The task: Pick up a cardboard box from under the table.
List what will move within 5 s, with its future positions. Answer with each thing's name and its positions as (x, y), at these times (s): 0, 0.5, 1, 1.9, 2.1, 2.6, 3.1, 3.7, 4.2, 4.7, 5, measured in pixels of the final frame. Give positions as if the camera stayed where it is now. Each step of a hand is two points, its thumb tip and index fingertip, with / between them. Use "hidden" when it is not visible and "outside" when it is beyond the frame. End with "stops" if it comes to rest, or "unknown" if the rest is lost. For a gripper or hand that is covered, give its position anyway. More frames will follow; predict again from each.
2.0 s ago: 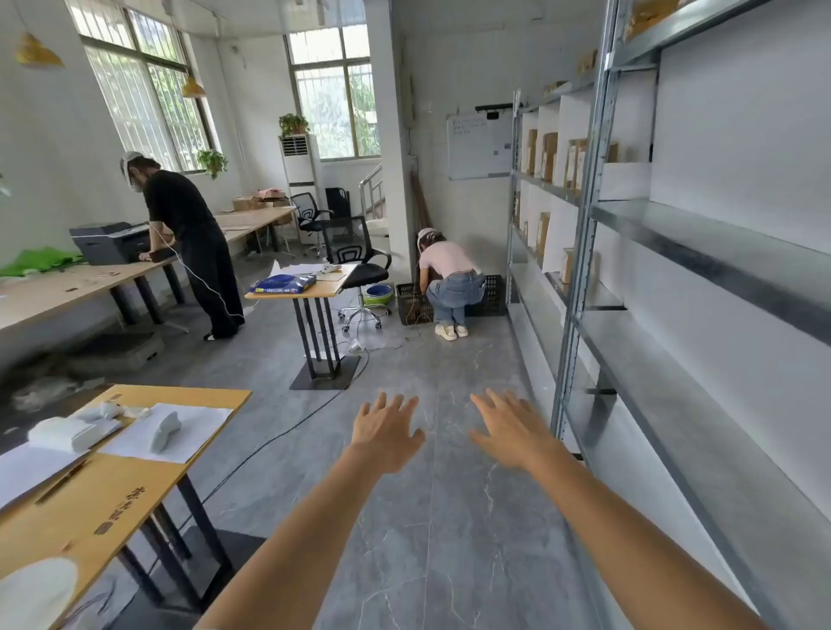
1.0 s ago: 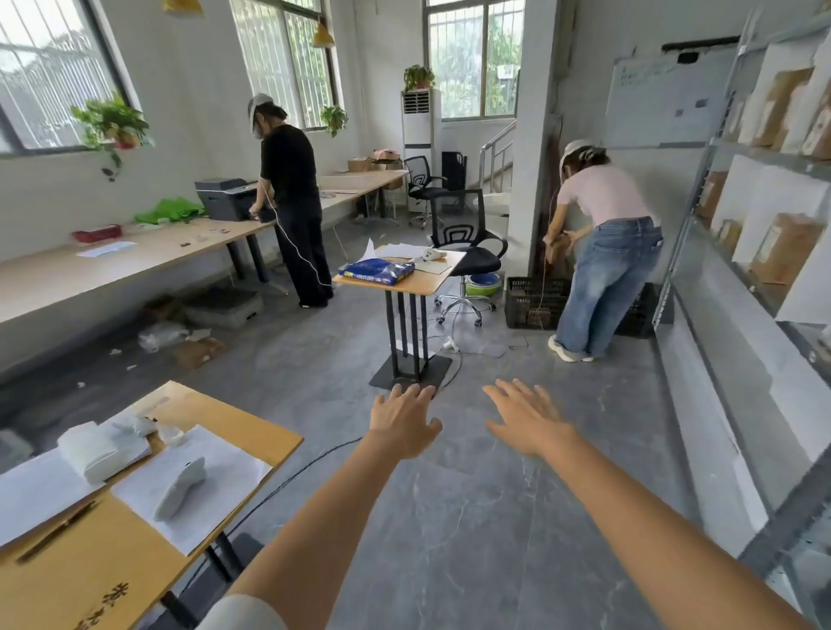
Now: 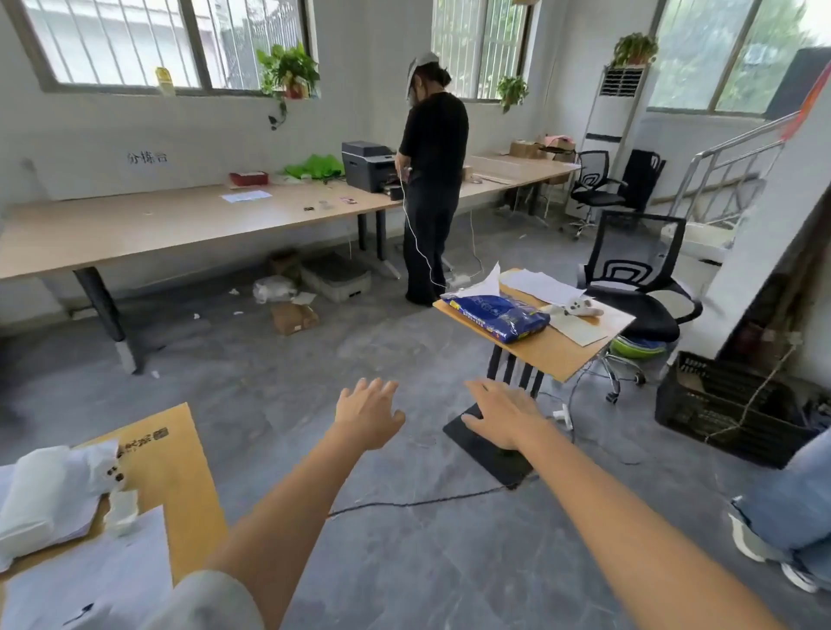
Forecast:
wide cardboard box with pink 泰安 note: (287, 318) (287, 318) (287, 318) (287, 318) (287, 318) (287, 318) (287, 318) (287, 318) (288, 319) (283, 296) (281, 271)
left hand: (401, 407)/(394, 379) (371, 327)/(363, 313) (358, 264)/(348, 252) (303, 223)/(296, 220) (299, 220)/(292, 218) (291, 219)/(284, 217) (277, 240)/(272, 239) (284, 309)/(279, 305) (286, 316)/(280, 317) (282, 294)/(273, 293) (278, 267)/(269, 267)
right hand: (462, 414)/(468, 381) (409, 318)/(408, 299) (382, 266)/(378, 254) (320, 219)/(317, 212) (314, 215)/(311, 208) (303, 217)/(299, 211) (290, 237)/(288, 232) (293, 302)/(294, 297) (291, 313)/(294, 307) (288, 289)/(292, 285) (287, 263)/(292, 265)

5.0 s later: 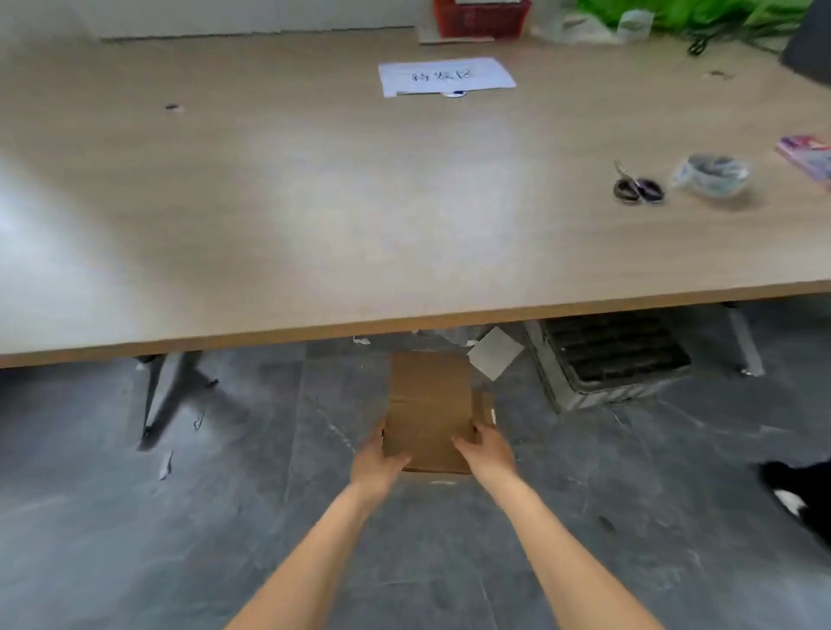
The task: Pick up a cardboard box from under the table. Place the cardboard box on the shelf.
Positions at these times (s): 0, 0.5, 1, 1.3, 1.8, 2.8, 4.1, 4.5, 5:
wide cardboard box with pink 泰安 note: (430, 412) (464, 469) hidden hidden hidden hidden hidden hidden hidden
left hand: (409, 455)/(386, 418) (412, 525)/(382, 445) unknown
right hand: (451, 436)/(470, 422) (509, 514)/(554, 438) unknown

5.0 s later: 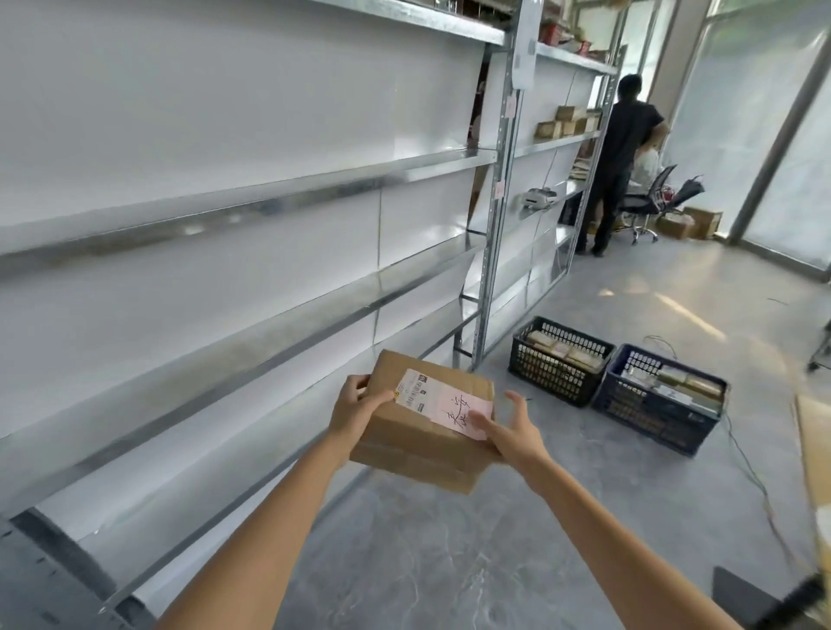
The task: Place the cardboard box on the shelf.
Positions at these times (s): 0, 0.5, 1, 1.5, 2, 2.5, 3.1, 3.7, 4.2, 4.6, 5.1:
wide cardboard box with pink 泰安 note: (423, 421) (497, 338) (540, 279) (545, 244) (561, 227) (564, 212) (522, 202) (500, 202) (481, 207) (475, 210) (474, 216)
left hand: (392, 390)/(377, 382) (475, 320)/(465, 306) (526, 269)/(497, 247) (532, 240)/(522, 238) (552, 224)/(541, 215) (553, 212)/(539, 203) (509, 204)/(496, 199) (479, 196)/(471, 208) (468, 214)/(463, 227) (468, 218)/(453, 220) (468, 225)/(452, 224)
right hand: (468, 416)/(501, 393) (531, 347)/(545, 346) (562, 291)/(566, 297) (565, 249)/(571, 250) (568, 230)/(578, 222) (567, 213)/(571, 205) (527, 206)/(524, 204) (504, 202)/(495, 204) (485, 208)/(480, 206) (476, 212)/(472, 210) (480, 226)/(472, 221)

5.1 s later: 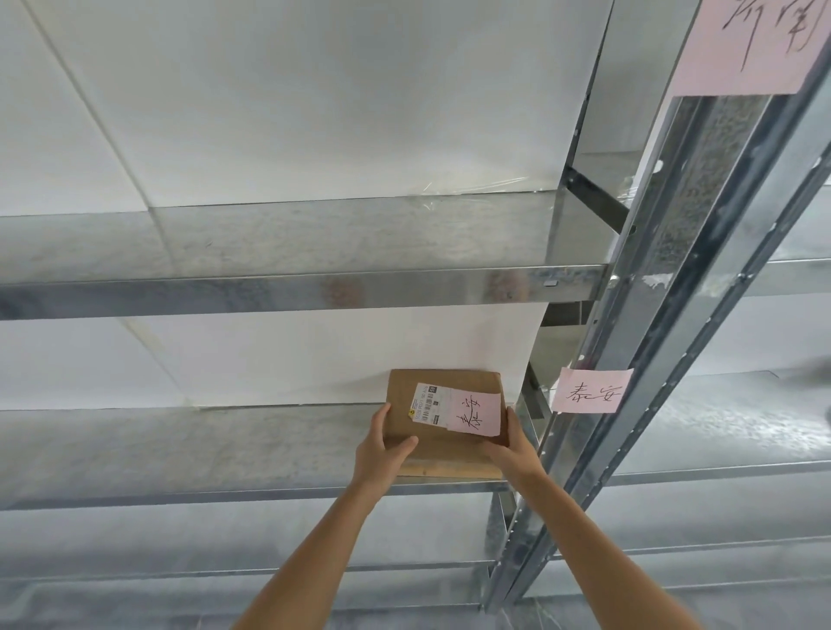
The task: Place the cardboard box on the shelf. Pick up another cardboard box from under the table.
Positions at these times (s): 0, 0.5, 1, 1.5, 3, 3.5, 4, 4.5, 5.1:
wide cardboard box with pink 泰安 note: (445, 422) (443, 440) (419, 472) hidden hidden hidden hidden hidden hidden
left hand: (415, 436)/(388, 401) (384, 456)/(358, 423) (157, 502)/(139, 461) outside unknown
right hand: (478, 449)/(489, 412) (483, 477)/(499, 421) (263, 493)/(276, 427) outside unknown

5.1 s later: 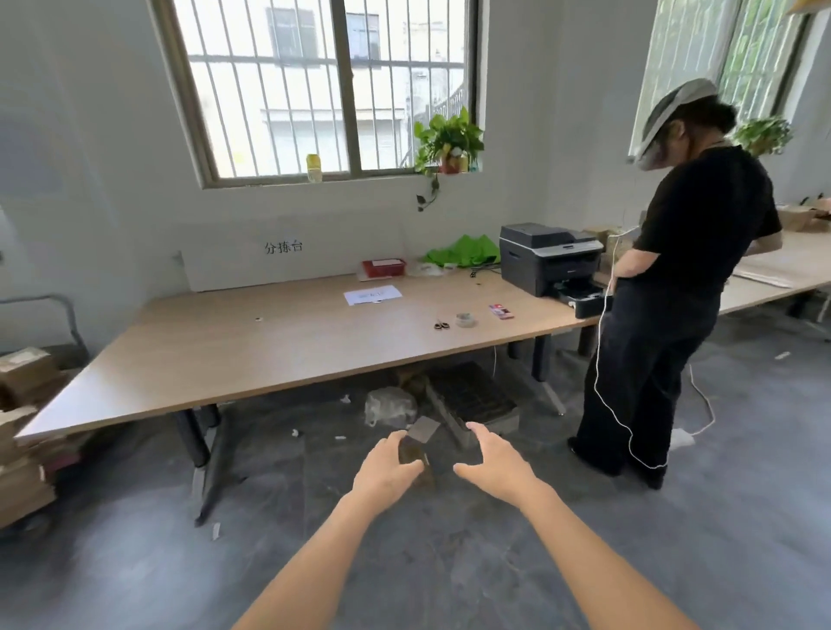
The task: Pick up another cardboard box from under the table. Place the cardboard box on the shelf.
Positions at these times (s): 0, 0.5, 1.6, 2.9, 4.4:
narrow taped cardboard box with pink 济南 note: (414, 461) (414, 461) (414, 461) (419, 420) (533, 404)
left hand: (421, 462)/(407, 430) (418, 381)/(404, 365) (415, 455)/(406, 446) (416, 422)/(410, 418) (522, 393)/(533, 381)
right hand: (453, 464)/(467, 419) (450, 379)/(456, 355) (422, 446)/(425, 436) (423, 421)/(427, 417) (526, 403)/(547, 407)

